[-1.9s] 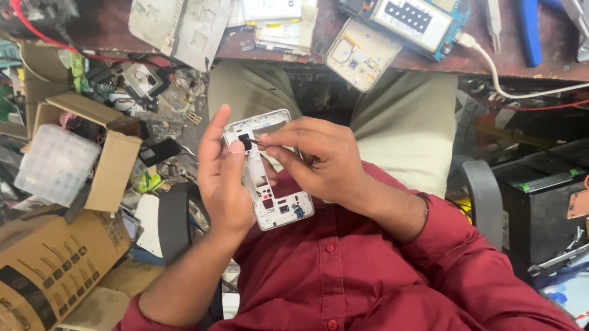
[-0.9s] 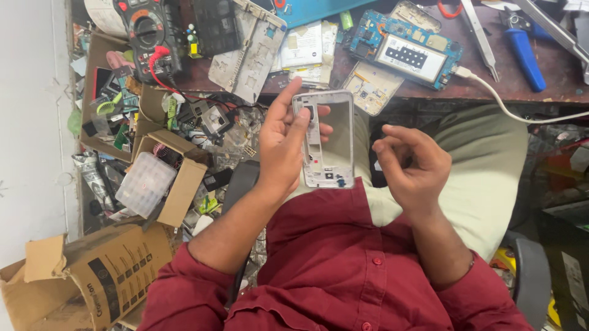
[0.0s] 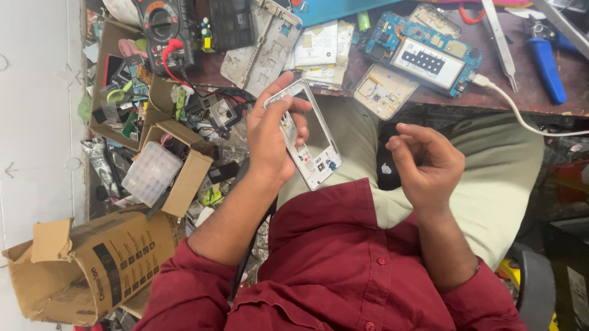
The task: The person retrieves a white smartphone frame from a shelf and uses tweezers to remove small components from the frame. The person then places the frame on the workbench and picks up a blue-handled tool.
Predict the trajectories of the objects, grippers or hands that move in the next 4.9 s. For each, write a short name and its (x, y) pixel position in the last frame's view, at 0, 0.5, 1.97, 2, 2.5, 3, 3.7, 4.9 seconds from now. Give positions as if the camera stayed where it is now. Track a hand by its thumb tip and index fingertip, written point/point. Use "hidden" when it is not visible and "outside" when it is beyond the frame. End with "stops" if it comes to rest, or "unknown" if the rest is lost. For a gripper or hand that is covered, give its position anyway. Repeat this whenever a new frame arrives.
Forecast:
white smartphone frame: (304, 135) (302, 132) (231, 3) (215, 6) stops
left hand: (286, 95)/(291, 74) (283, 87)/(291, 71) outside (263, 6)/outside (397, 166)/(386, 142) (384, 140)/(369, 116) (370, 152)/(364, 131) (366, 155)/(365, 129)
right hand: (397, 140)/(403, 128) (400, 138)/(405, 127) (343, 228)/(328, 213) (345, 225)/(328, 208) (355, 169)/(347, 151) (357, 132)/(357, 114) (360, 140)/(355, 135) (349, 124)/(354, 119)

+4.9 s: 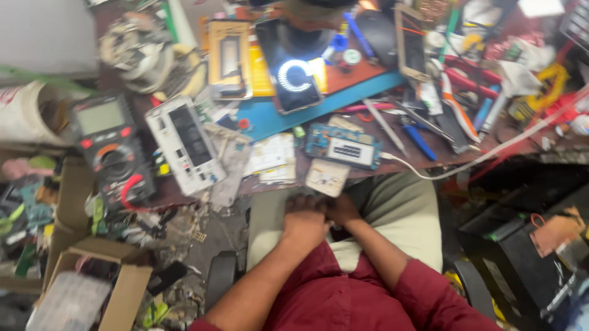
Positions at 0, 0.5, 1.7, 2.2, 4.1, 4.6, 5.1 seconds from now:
left hand: (331, 224)/(323, 202) (311, 220)/(317, 208) (342, 235)/(340, 230) (379, 231)/(380, 212) (346, 250)/(340, 232) (347, 251)/(341, 235) (349, 251)/(342, 238)
right hand: (310, 202)/(311, 196) (306, 208)/(303, 193) (340, 220)/(334, 206) (371, 196)/(361, 185) unknown

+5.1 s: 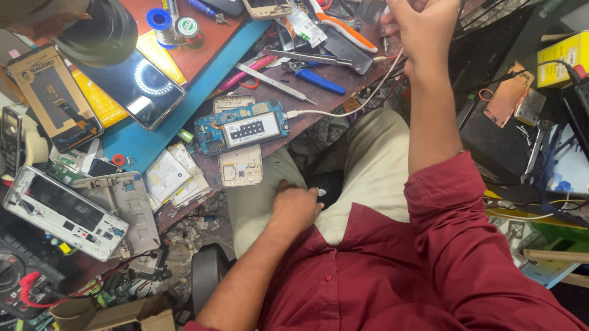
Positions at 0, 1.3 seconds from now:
left hand: (322, 209)/(311, 200) (313, 164)/(308, 146)
right hand: outside (280, 139)/(292, 141)

